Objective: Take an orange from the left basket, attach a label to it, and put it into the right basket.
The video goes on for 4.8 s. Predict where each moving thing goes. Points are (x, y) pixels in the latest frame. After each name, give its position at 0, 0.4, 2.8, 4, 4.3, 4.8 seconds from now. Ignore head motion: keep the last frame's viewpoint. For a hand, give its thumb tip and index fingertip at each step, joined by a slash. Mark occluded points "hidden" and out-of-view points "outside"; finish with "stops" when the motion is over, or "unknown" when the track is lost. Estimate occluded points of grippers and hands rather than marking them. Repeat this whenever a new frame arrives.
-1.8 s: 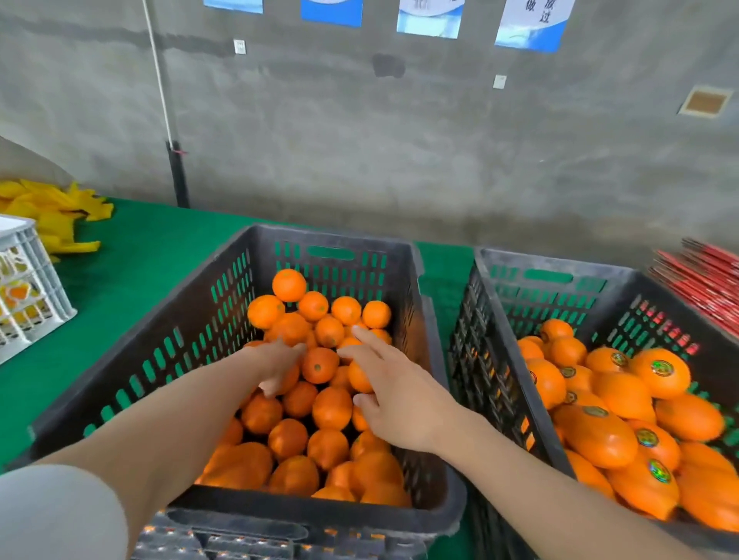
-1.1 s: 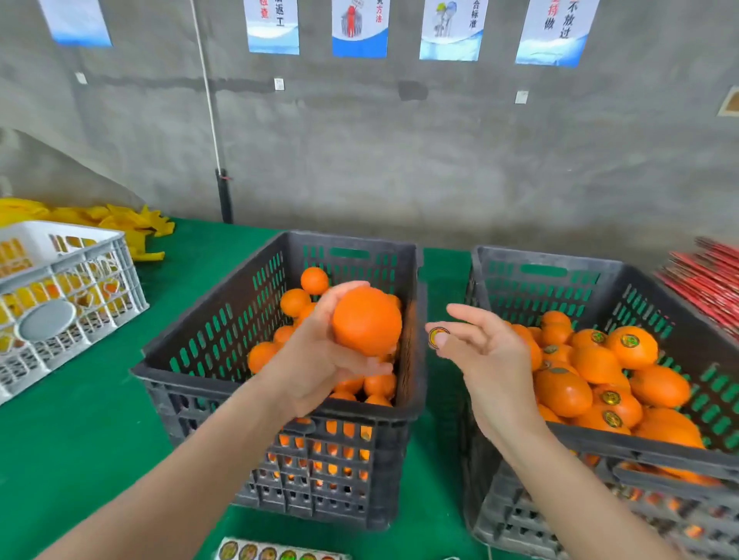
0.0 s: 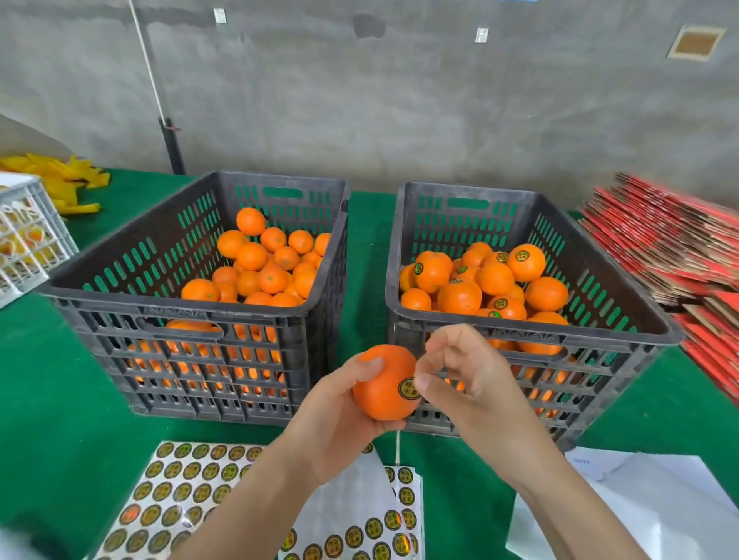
orange: (251, 221) (251, 221) (251, 221) (250, 222) (247, 223) (262, 234)
orange: (253, 256) (253, 256) (253, 256) (256, 257) (254, 258) (242, 283)
orange: (232, 244) (232, 244) (232, 244) (229, 240) (224, 240) (207, 262)
left hand: (393, 369)/(401, 355) (392, 370)/(405, 358) (201, 310)/(219, 302) (263, 266)/(256, 241) (261, 268)/(253, 242) unknown
right hand: (410, 374)/(414, 352) (405, 375)/(411, 345) (288, 289)/(271, 267) (233, 215)/(269, 225) (226, 215)/(264, 226) (263, 230)/(258, 233)

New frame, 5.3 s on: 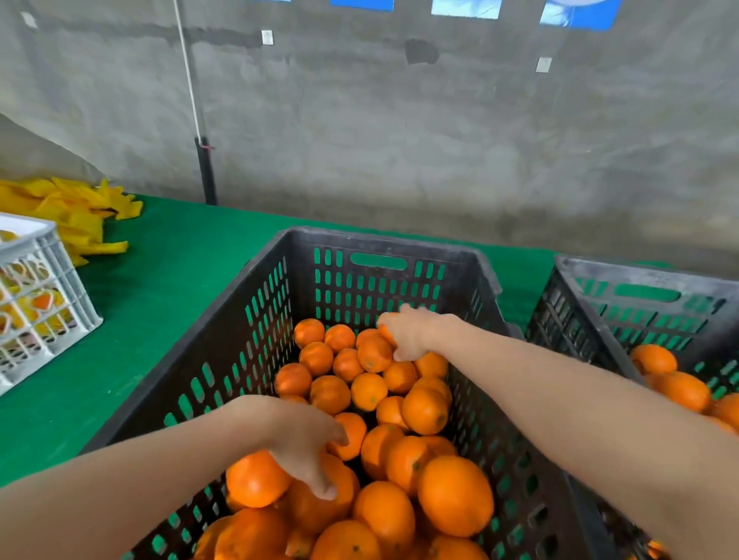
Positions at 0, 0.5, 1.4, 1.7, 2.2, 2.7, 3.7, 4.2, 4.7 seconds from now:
orange: hidden hidden (413, 541) (448, 543) hidden outside outside outside outside
orange: (257, 477) (277, 461) stops
left hand: (335, 490)/(347, 440) (315, 495)/(315, 428) (333, 543)/(338, 550) (357, 522)/(369, 514) outside unknown
right hand: (395, 361)/(376, 329) (376, 378)/(375, 334) outside/(388, 492) outside/(412, 484) unknown

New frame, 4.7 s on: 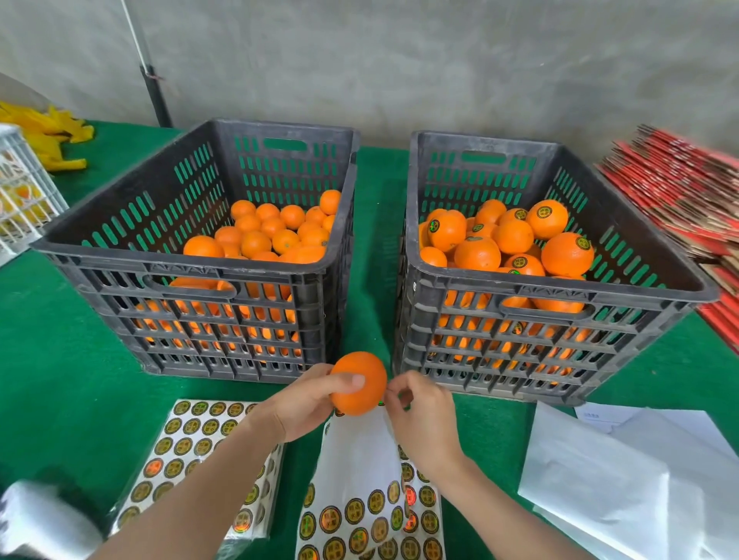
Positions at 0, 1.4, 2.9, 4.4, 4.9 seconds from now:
orange: (358, 382) (373, 347) (519, 246) stops
partly used sticker sheet: (352, 485) (371, 465) (372, 475) (378, 438) (378, 438)
left hand: (370, 389)/(379, 376) (368, 321)/(396, 330) (366, 295)/(389, 284) (339, 364)/(335, 352) unknown
right hand: (387, 390)/(385, 394) (385, 344)/(385, 352) (366, 412)/(359, 389) (348, 309)/(345, 300) (311, 217)/(302, 192)

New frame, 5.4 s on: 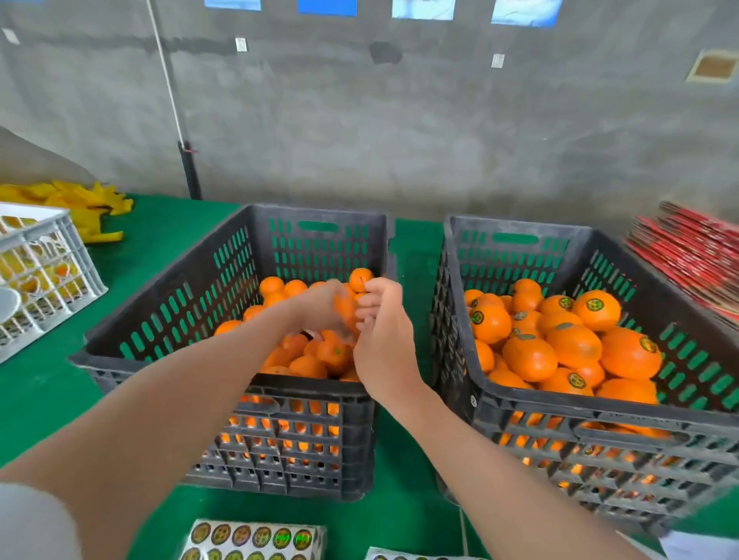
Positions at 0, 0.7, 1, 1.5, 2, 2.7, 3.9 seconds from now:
orange: (346, 306) (375, 340) (419, 390) (439, 431) (546, 291) (505, 299) (505, 299)
partly used sticker sheet: (421, 555) (421, 555) (421, 555) (421, 555) (421, 555) (421, 555) outside
round sticker: hidden (416, 369) (453, 409) (476, 447) (567, 294) hidden hidden
left hand: (350, 334)/(352, 308) (390, 341)/(381, 317) (431, 384)/(427, 366) (452, 429)/(443, 409) (518, 315)/(519, 297) (478, 348)/(490, 332) (386, 545)/(388, 553)
right hand: (367, 321)/(359, 292) (413, 366)/(416, 380) (451, 400)/(460, 416) (465, 432)/(495, 389) (518, 320)/(552, 259) (534, 335)/(525, 336) (399, 552)/(396, 545)

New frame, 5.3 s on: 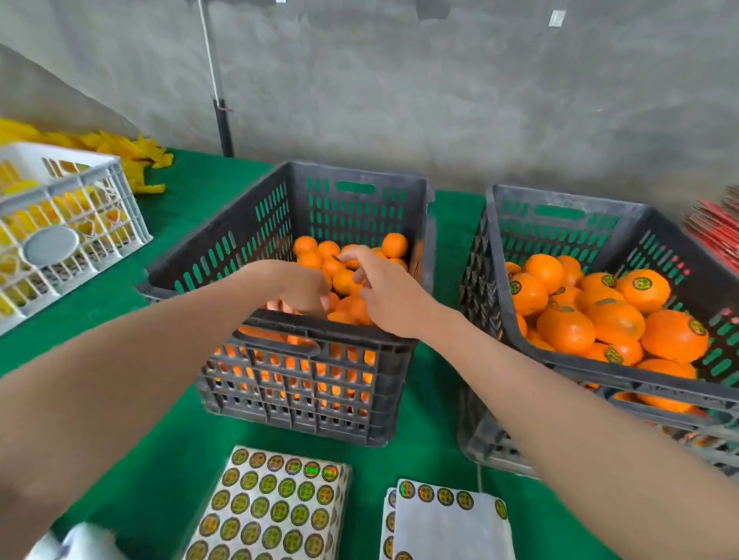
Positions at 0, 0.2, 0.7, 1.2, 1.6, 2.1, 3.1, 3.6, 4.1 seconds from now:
orange: hidden hidden (359, 263) (440, 303) (482, 357) (513, 383) hidden hidden hidden
partly used sticker sheet: (450, 527) (450, 527) (450, 527) (450, 527) (450, 527) (450, 527) (450, 527) outside (463, 555)
round sticker: hidden (341, 261) (419, 253) (507, 332) (515, 381) (544, 388) hidden hidden hidden
left hand: (320, 321)/(324, 322) (328, 325)/(323, 332) (353, 248)/(378, 243) (421, 260)/(470, 292) (483, 327)/(502, 325) (507, 353)/(525, 347) (549, 319)/(559, 297) (432, 383)/(455, 375) (409, 502)/(405, 515)
right hand: (362, 290)/(341, 255) (361, 288)/(341, 258) (422, 251)/(412, 254) (513, 320)/(502, 329) (514, 371)/(521, 386) (538, 380)/(547, 369) (648, 390)/(649, 373) (437, 496)/(469, 501) (436, 463)/(440, 451)

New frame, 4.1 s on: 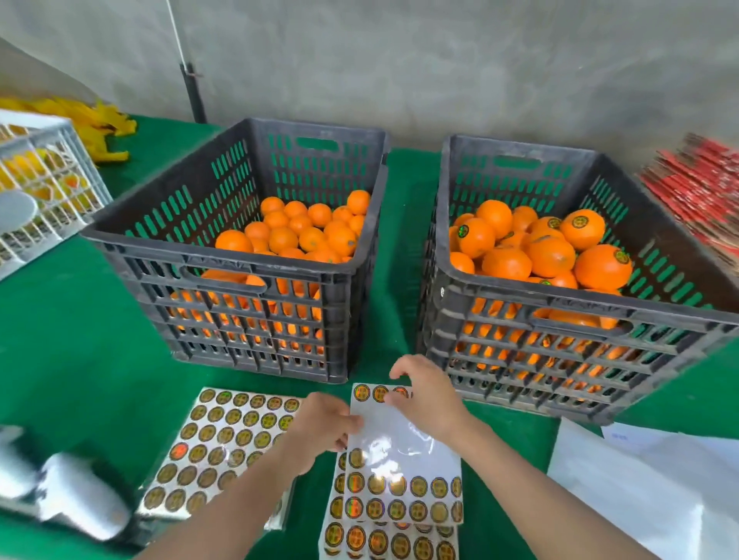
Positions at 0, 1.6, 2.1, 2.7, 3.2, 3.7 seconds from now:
orange: hidden hidden hidden (314, 214) (304, 197) (412, 253)
partly used sticker sheet: (403, 460) (407, 436) stops
round sticker: hidden hidden hidden hidden (358, 162) (430, 257)
left hand: (359, 422)/(353, 430) (262, 221)/(260, 207) unknown
right hand: (383, 388)/(388, 378) (345, 202)/(338, 172) (335, 225)/(320, 189) (334, 220)/(322, 186) (355, 178)/(359, 164) (425, 248)/(434, 255)

